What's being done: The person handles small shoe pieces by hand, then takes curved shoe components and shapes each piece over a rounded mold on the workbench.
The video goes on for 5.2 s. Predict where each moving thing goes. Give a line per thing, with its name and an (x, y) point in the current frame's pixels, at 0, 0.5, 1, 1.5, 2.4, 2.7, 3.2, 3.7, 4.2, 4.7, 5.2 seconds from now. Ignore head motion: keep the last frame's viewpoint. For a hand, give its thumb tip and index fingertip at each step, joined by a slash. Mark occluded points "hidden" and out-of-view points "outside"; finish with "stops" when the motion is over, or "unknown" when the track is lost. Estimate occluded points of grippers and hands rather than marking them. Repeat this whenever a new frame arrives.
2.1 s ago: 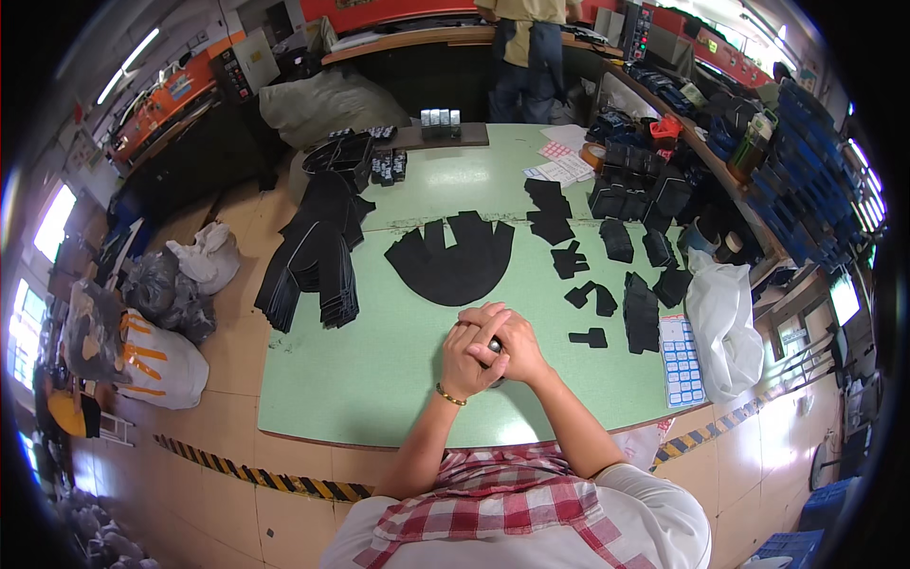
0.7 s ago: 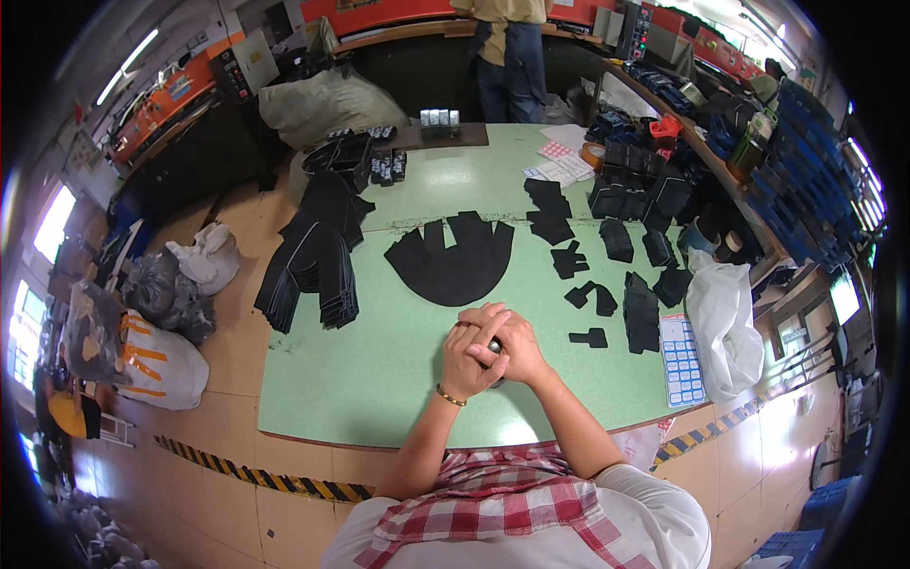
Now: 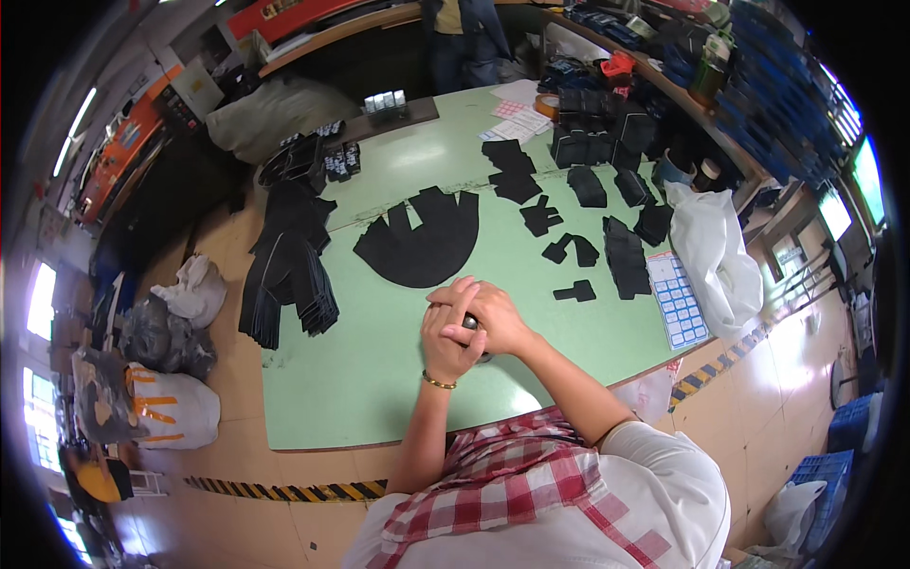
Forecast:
rounded metal mold: (473, 330) (481, 332) (476, 330) (472, 319) (383, 331) stops
stack of small black shoe pieces: (510, 169) (510, 169) (514, 187) (515, 195) (516, 339) (509, 347) (509, 348) (520, 342) stops
left hand: (485, 331)/(471, 287) (493, 347)/(474, 317) (496, 353)/(477, 326) (484, 330)/(466, 303) (479, 353)/(495, 341) (480, 358)/(491, 353) (469, 356)/(463, 346) (483, 360)/(482, 350) (477, 365)/(478, 370) (484, 369)/(480, 372) (469, 366)/(460, 358)
right hand: (442, 335)/(436, 296) (496, 190)/(507, 165) (485, 165)/(503, 154) (522, 203)/(518, 180) (522, 338)/(517, 327) (515, 346)/(512, 340) (514, 347)/(512, 344) (525, 333)/(519, 325) (525, 335)/(524, 332) (524, 338)/(523, 333) (528, 340)/(510, 339)

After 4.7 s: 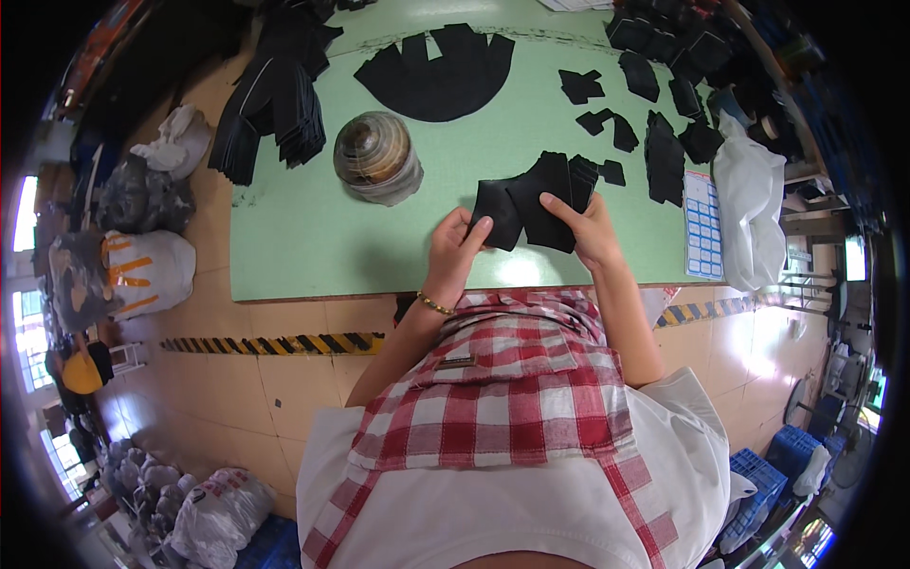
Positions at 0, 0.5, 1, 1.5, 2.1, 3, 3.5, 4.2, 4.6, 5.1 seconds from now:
stack of small black shoe pieces: (546, 202) (544, 206) (530, 213) (531, 217) (551, 211) (537, 212) (527, 218) (518, 214) (515, 215) (509, 211)
left hand: (488, 223)/(483, 225) (470, 216)/(461, 205) (477, 212)/(463, 193) (491, 218)/(492, 216) (462, 211)/(453, 207) (419, 190)/(440, 176) (455, 203)/(473, 197) (497, 225)/(494, 201) (485, 219)/(491, 205) (464, 219)/(470, 204)
right hand: (544, 199)/(542, 193) (548, 202)/(525, 196) (524, 218)/(520, 210) (529, 214)/(531, 209) (550, 208)/(532, 201) (541, 209)/(526, 202) (529, 215)/(515, 213) (513, 222)/(514, 212) (518, 225)/(518, 216) (527, 213)/(524, 220)

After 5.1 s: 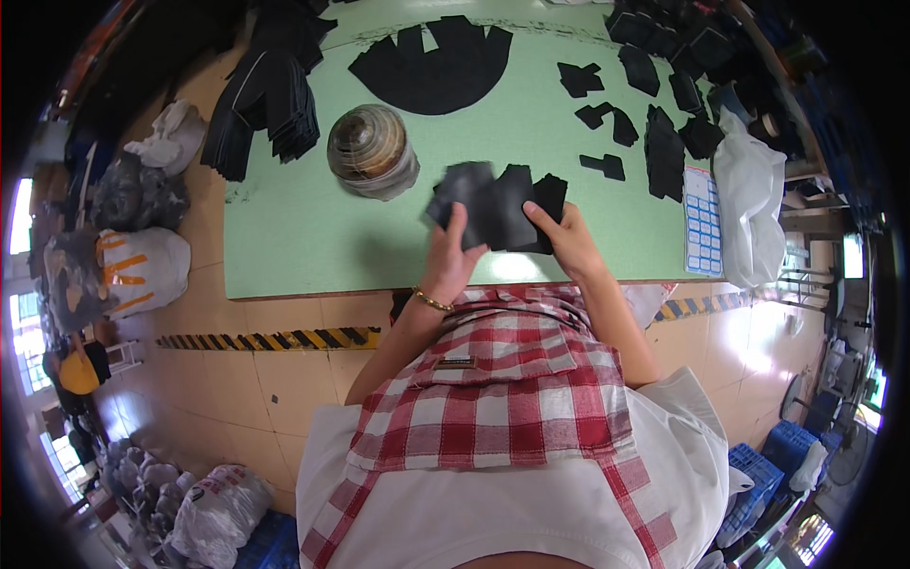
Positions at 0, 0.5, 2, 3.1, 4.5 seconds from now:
stack of small black shoe pieces: (506, 208) (502, 209) (659, 150) (699, 133) (699, 133)
few small black shoe pieces: (456, 198) (456, 198) (456, 198) (456, 198) (513, 203)
left hand: (460, 214)/(466, 199) (491, 231)/(467, 192) (525, 252)/(529, 224) (418, 230)/(413, 210) (495, 215)/(501, 203)
right hand: (524, 208)/(521, 215) (524, 203)/(513, 209) (672, 158)/(676, 160) (584, 177)/(569, 170) (530, 214)/(530, 230)

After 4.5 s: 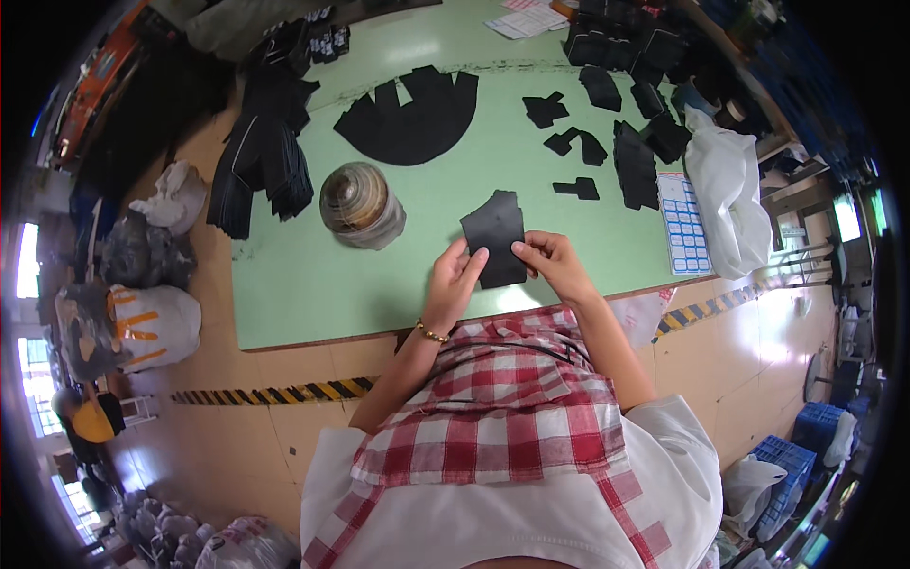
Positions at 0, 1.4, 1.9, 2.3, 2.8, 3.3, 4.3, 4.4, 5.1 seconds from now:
few small black shoe pieces: (496, 239) (489, 261) (509, 255) (509, 256) (507, 255) (506, 254) (481, 184) (476, 172) hidden
left hand: (481, 253)/(487, 240) (472, 262)/(476, 262) (493, 270)/(494, 262) (483, 261)/(484, 266) (489, 263)/(487, 258) (470, 256)/(475, 254) (449, 263)/(442, 246) (442, 270)/(434, 252) (408, 288)/(404, 275)
right hand: (513, 247)/(516, 262) (580, 218)/(576, 214) (520, 242)/(523, 253) (524, 243)/(533, 253) (520, 240)/(529, 252) (527, 241)/(535, 249) (499, 171)/(501, 162) (490, 159)/(493, 148) (340, 129)/(343, 107)

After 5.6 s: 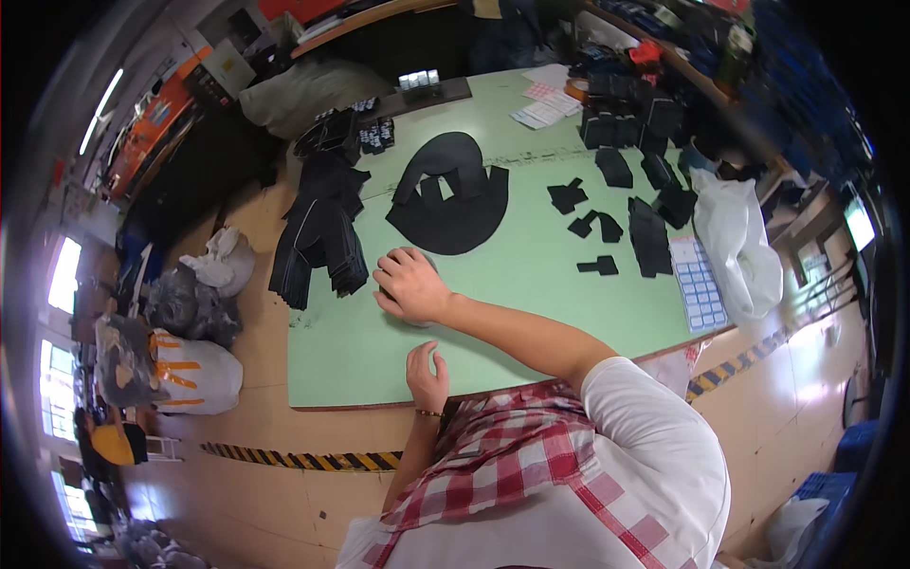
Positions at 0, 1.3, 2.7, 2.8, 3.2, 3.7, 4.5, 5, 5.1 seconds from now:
rounded metal mold: (412, 287) (438, 337) (426, 296) (431, 299) (463, 282) (457, 289) stops
curved black U-shaped shoe upper: (448, 156) (425, 149) (487, 238) (486, 239) (532, 141) (418, 269) (445, 243) (461, 241) (453, 245)
large black fan-shaped notched piece: (449, 219) (449, 219) (523, 207) (525, 208) (462, 206) stops
left hand: (436, 357)/(434, 347) (445, 374)/(436, 365) (440, 305)/(386, 280) (448, 305)/(398, 281) (489, 297)/(436, 267) (375, 291)/(412, 258) (379, 280)/(426, 262) (422, 277)/(438, 266) (421, 271)/(429, 266)
right hand: (377, 300)/(378, 282) (434, 146)/(441, 134) (513, 266)/(507, 237) (518, 254)/(512, 243) (512, 122)/(510, 130) (482, 259)/(448, 246) (490, 219)/(482, 229) (501, 211)/(508, 224) (494, 214)/(502, 227)

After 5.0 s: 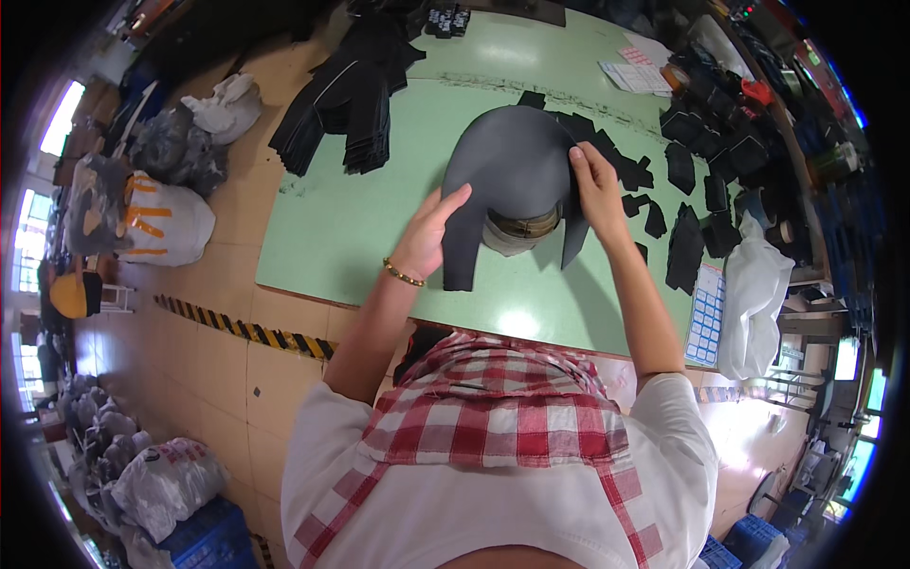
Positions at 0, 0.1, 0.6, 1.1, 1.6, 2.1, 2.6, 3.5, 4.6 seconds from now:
curved black U-shaped shoe upper: (512, 161) (502, 161) (515, 177) (525, 214) (416, 188) (360, 207) stops
curved black U-shaped shoe upper: hidden hidden hidden hidden (566, 176) (564, 175) (638, 138) (542, 48) (512, 173)
left hand: (457, 183)/(478, 178) (461, 176)/(469, 173) (466, 174)/(455, 200) (480, 202)/(471, 229) (351, 187)/(349, 212) (329, 194)/(319, 207) (335, 102)/(341, 112) (358, 96)/(398, 92) (466, 163)/(447, 187)
right hand: (570, 150)/(569, 165) (563, 149)/(562, 166) (561, 171)/(567, 205) (563, 209)/(556, 236) (580, 196)/(589, 197) (583, 173)/(577, 161) (668, 139)/(668, 130) (604, 38)/(580, 39) (554, 167)/(563, 196)

